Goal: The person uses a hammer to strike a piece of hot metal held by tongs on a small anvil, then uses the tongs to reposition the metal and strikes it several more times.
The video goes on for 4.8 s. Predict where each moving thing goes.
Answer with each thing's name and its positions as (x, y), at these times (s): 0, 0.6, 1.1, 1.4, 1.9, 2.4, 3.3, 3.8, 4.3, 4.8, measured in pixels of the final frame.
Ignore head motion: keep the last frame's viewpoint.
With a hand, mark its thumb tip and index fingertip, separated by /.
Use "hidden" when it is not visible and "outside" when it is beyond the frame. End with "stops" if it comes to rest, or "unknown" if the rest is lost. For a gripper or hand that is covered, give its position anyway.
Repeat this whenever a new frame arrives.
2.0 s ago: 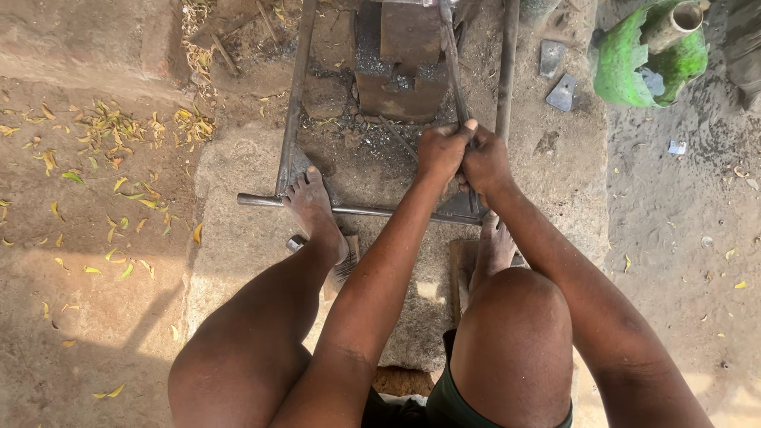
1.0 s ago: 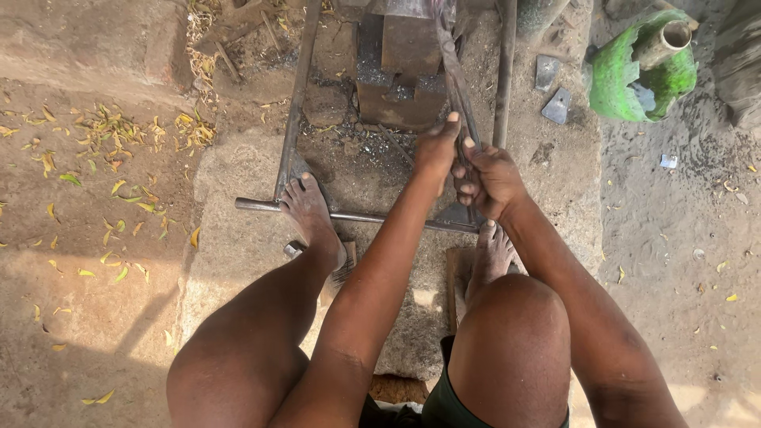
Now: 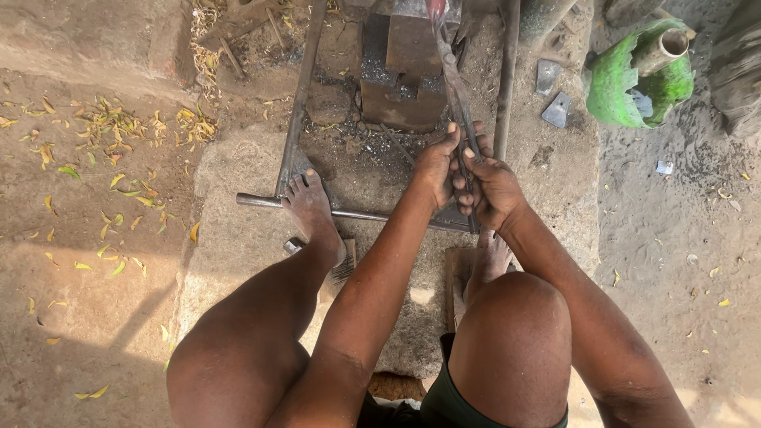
flat forged metal piece: (436, 8) (443, 9) (445, 15) (446, 18) (453, 14) (443, 13) hidden hidden (434, 23) (437, 22)
left hand: (452, 125)/(483, 129) (472, 124)/(466, 130) (471, 121)/(478, 130) (468, 124)/(477, 145) (471, 130)/(479, 143) (471, 129)/(478, 136) (468, 136)/(475, 137) (471, 143)/(486, 140) (471, 147)/(487, 145) (469, 141)/(471, 150)
right hand: (469, 153)/(462, 160) (457, 164)/(453, 172) (463, 151)/(456, 136) (460, 153)/(455, 146) (460, 163)/(456, 147) (462, 162)/(460, 133) (473, 153)/(482, 111) (471, 157)/(483, 117) (474, 167)/(484, 120) (455, 172)/(452, 144)

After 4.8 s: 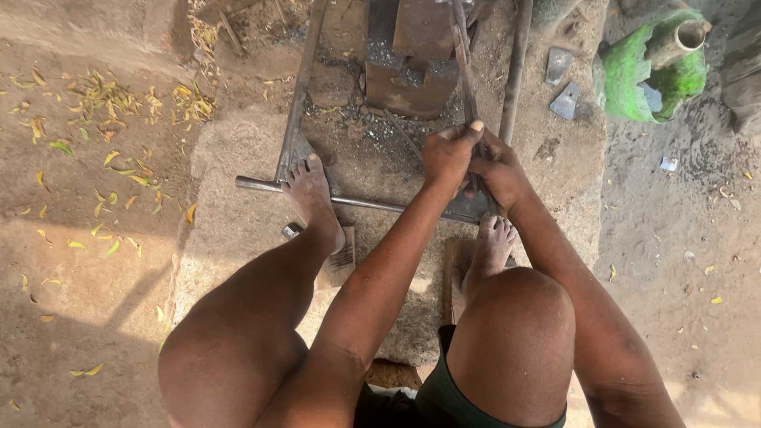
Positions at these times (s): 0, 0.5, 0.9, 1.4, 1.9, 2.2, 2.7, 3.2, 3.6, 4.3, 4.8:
left hand: (478, 130)/(479, 139) (479, 117)/(482, 130) (477, 118)/(480, 123) (444, 180)/(430, 158) (434, 156)/(436, 161) (457, 106)/(486, 117) (455, 108)/(486, 111) (455, 106)/(485, 109) (452, 102)/(483, 104) (467, 112)/(468, 117) (474, 123)/(476, 126)
right hand: (462, 162)/(460, 134) (472, 151)/(465, 130) (471, 150)/(466, 132) (475, 145)/(478, 105) (476, 146)/(478, 145) (472, 145)/(461, 154) (472, 143)/(465, 140) (472, 143)/(465, 140) (468, 139)/(459, 144) (467, 155)/(459, 160) (466, 138)/(473, 106)

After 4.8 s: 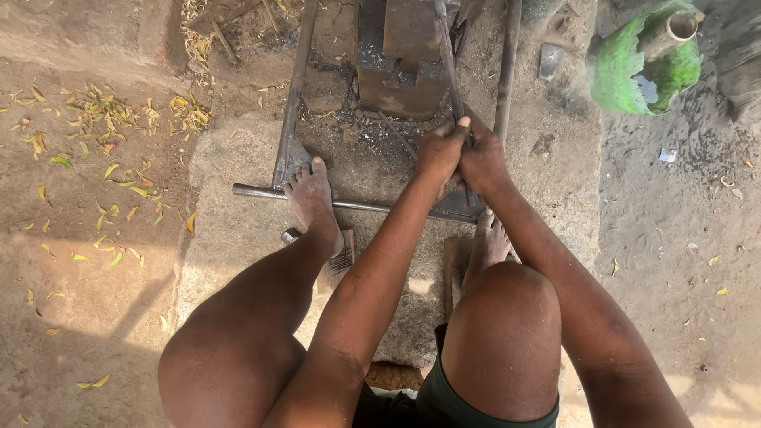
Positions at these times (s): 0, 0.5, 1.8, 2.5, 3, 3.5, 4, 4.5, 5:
long iron tongs: (454, 88) (444, 87) (469, 79) (471, 85) (456, 82) (453, 84) (442, 89) (436, 74) (468, 88)
flat forged metal piece: (421, 5) (415, 4) (426, 6) (425, 10) outside outside outside outside outside
left hand: (464, 124)/(466, 127) (466, 125)/(470, 135) (471, 97)/(495, 102) (465, 106)/(487, 108) (620, 152)/(631, 47) (674, 272)/(760, 197) (449, 36)/outside (465, 114)/(454, 107) (495, 126)/(479, 116)
right hand: (455, 139)/(461, 108) (458, 146)/(453, 136) (480, 130)/(483, 82) (478, 131)/(481, 82) (466, 153)/(466, 132) (454, 151)/(452, 137) (442, 139)/(440, 106) (458, 140)/(453, 119) (468, 133)/(466, 129)

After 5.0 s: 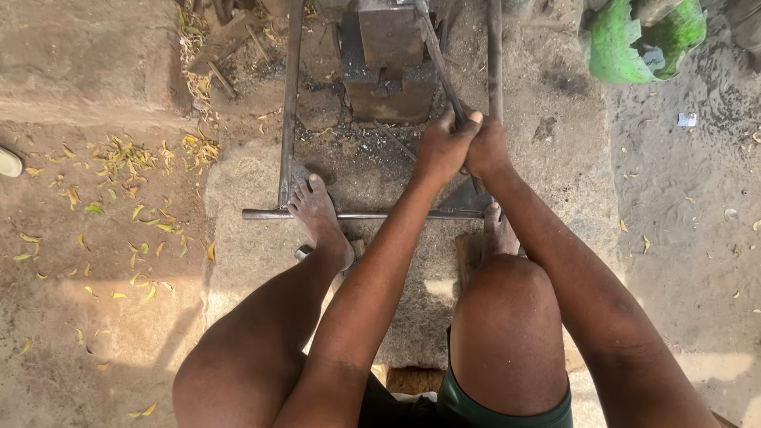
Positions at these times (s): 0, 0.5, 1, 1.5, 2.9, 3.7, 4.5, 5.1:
long iron tongs: (447, 86) (432, 85) (577, 178) (586, 316) (541, 311) (540, 302) stops
flat forged metal piece: (415, 4) (403, 10) (575, 89) (595, 256) (534, 256) (531, 246) (538, 250) (541, 250)
left hand: (477, 118)/(464, 110) (710, 134)/outside (365, 123)/(397, 71) (334, 197)/(346, 156) (320, 198)/(321, 158) (319, 200)/(320, 161) stops
right hand: (456, 129)/(454, 125) (459, 147)/(464, 123) (572, 231)/(575, 211) (577, 342)/(575, 330) (547, 355)/(549, 335) (549, 348)/(549, 327) (545, 347)/(539, 330) (550, 349)/(546, 327)

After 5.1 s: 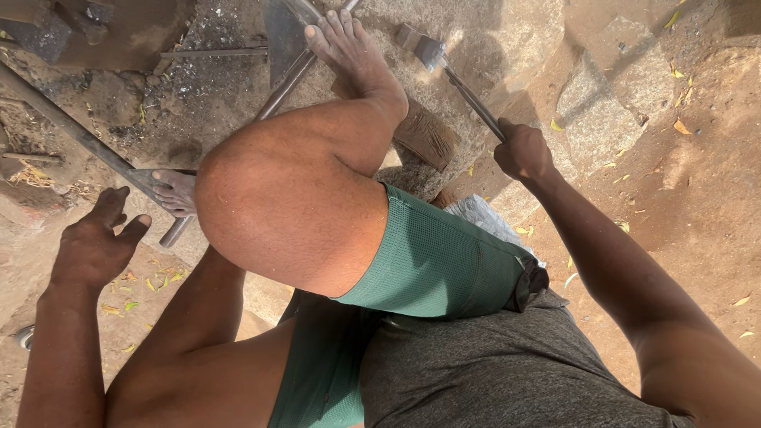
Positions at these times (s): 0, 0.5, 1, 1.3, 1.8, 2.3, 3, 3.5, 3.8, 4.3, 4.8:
long iron tongs: (478, 107) (481, 104) (483, 102) (494, 121) (508, 121) (97, 17) (37, 52) (43, 53) (39, 54) (35, 50) (45, 56)
flat forged metal piece: (430, 52) (431, 52) (430, 53) (443, 77) (438, 53) outside outside outside outside outside outside
left hand: (148, 221)/(121, 191) (148, 222)/(123, 192) (150, 225)/(126, 196) (165, 232)/(146, 198) (152, 221)/(133, 181) (89, 49)/(133, 31) (64, 60)/(69, 26) (64, 62)/(72, 34) (63, 60)/(70, 35) (64, 61)/(71, 31) (73, 68)/(85, 42)
right hand: (512, 145)/(500, 125) (520, 140)/(504, 122) (524, 137)/(508, 126) (532, 155)/(527, 147) (520, 153)/(525, 165) (184, 51)/(206, 79) (66, 70)/(83, 88) (76, 71)/(86, 78) (73, 69)/(89, 80) (80, 71)/(94, 80) (88, 75)/(102, 85)

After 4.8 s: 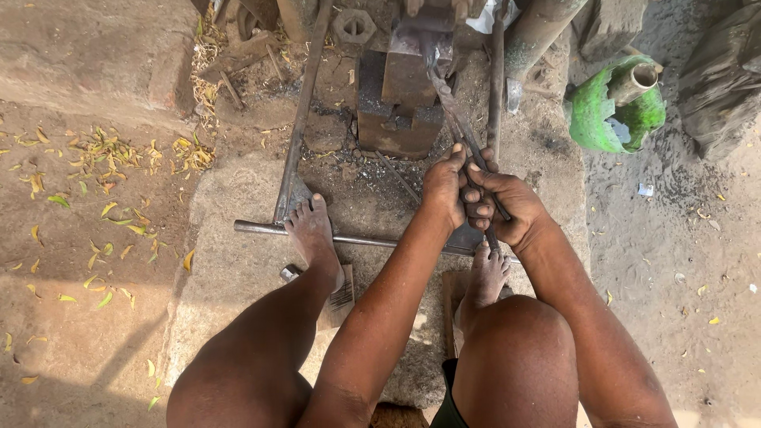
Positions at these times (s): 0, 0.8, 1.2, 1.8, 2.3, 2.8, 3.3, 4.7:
long iron tongs: (461, 133) (441, 136) (449, 131) (448, 121) (457, 125) (453, 125) (463, 129) (460, 128)
flat forged metal piece: (429, 50) (412, 52) (431, 48) (425, 38) (440, 37) (434, 47) (435, 36) (435, 34)
left hand: (455, 146)/(484, 152) (463, 149)/(446, 145) (462, 165)/(446, 156) (469, 160)/(451, 147) (475, 161)/(453, 150) (474, 161)/(455, 147) (479, 160)/(475, 153) (470, 157)/(472, 151)
right hand: (475, 168)/(471, 176) (455, 188)/(449, 192) (456, 197)/(453, 203) (459, 188)/(459, 192) (465, 184)/(462, 189) (463, 185)/(462, 190) (477, 192)/(474, 187) (470, 184)/(466, 180)

